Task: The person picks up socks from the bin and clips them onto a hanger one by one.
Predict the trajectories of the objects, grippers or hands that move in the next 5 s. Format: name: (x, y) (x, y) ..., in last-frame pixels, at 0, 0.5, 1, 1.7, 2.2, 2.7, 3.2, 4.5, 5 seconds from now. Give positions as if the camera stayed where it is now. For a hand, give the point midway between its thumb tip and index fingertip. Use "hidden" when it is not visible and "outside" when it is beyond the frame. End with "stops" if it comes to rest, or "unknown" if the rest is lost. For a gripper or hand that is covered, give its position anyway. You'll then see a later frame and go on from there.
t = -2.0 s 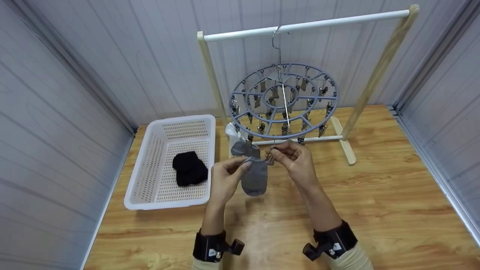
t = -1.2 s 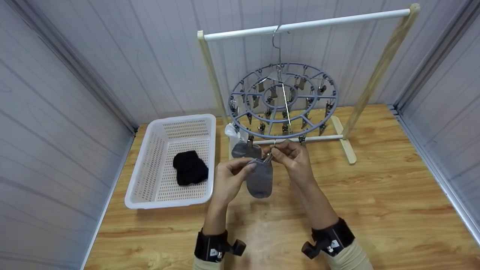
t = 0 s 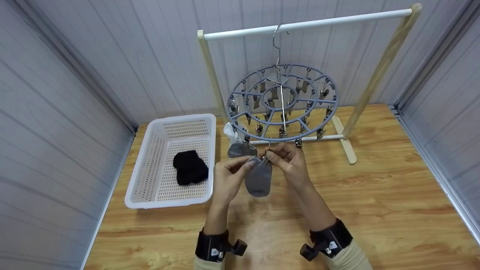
gray sock: (258, 178) (256, 177) (256, 176) (245, 172) (240, 171) (239, 170) (239, 171) (249, 162) (258, 160)
left hand: (251, 159) (250, 158) (249, 158) (237, 154) (231, 153) stops
right hand: (265, 152) (261, 150) (263, 148) (282, 147) (285, 144) (276, 143) (269, 145) stops

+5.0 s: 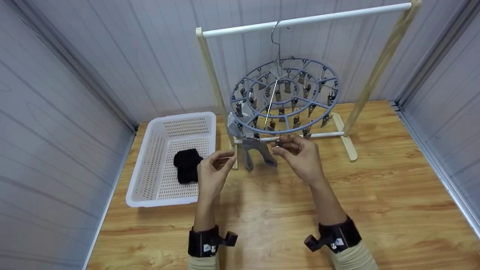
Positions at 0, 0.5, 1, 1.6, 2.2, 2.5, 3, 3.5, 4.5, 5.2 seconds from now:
left hand: (232, 153) (227, 149) (222, 149) (207, 144) (198, 133) (197, 130) (191, 132) (186, 139) unknown

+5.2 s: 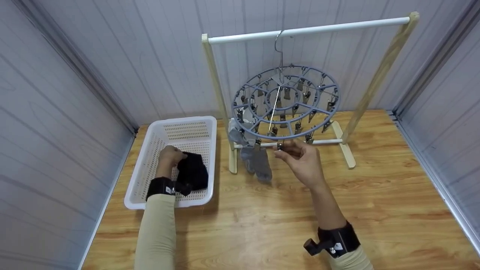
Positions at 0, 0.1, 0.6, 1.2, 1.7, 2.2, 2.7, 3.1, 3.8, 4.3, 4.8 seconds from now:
black sock: (193, 170) (193, 170) (193, 165) (197, 161) (197, 159) (196, 155) (190, 156) (189, 153) (209, 155) (228, 162) (254, 171)
left hand: (181, 155) (181, 154) (183, 146) (184, 142) (182, 144) (183, 148) (183, 149) (186, 148) (200, 152) (221, 157) (247, 158)

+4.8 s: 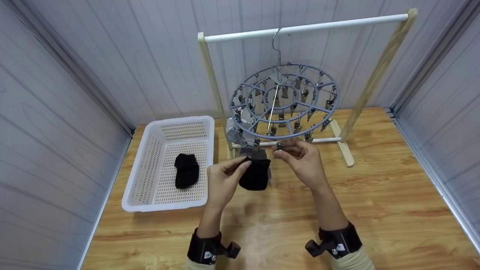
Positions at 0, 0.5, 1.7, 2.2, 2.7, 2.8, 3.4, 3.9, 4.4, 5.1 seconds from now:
black sock: (254, 174) (264, 170) (269, 172) (271, 173) (269, 174) (268, 175) (269, 175) (269, 175) (266, 174) (255, 171)
left hand: (246, 159) (257, 153) (264, 156) (266, 157) (265, 157) (265, 157) (265, 156) (266, 156) (262, 156) (249, 153)
right hand: (275, 148) (277, 147) (281, 149) (283, 148) (278, 150) (278, 150) (276, 151) (275, 150) (276, 147) (296, 144)

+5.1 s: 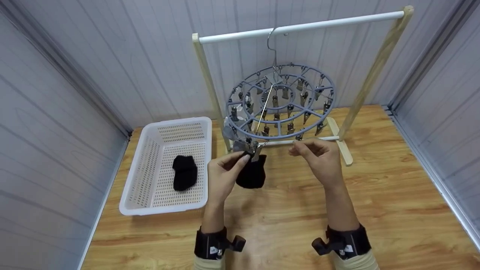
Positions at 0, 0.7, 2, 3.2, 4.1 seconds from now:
black sock: (251, 172) (243, 172) (254, 168) (265, 165) (265, 165)
left hand: (245, 153) (235, 152) (241, 158) (235, 155) (204, 143)
right hand: (292, 144) (298, 137) (282, 145) stops

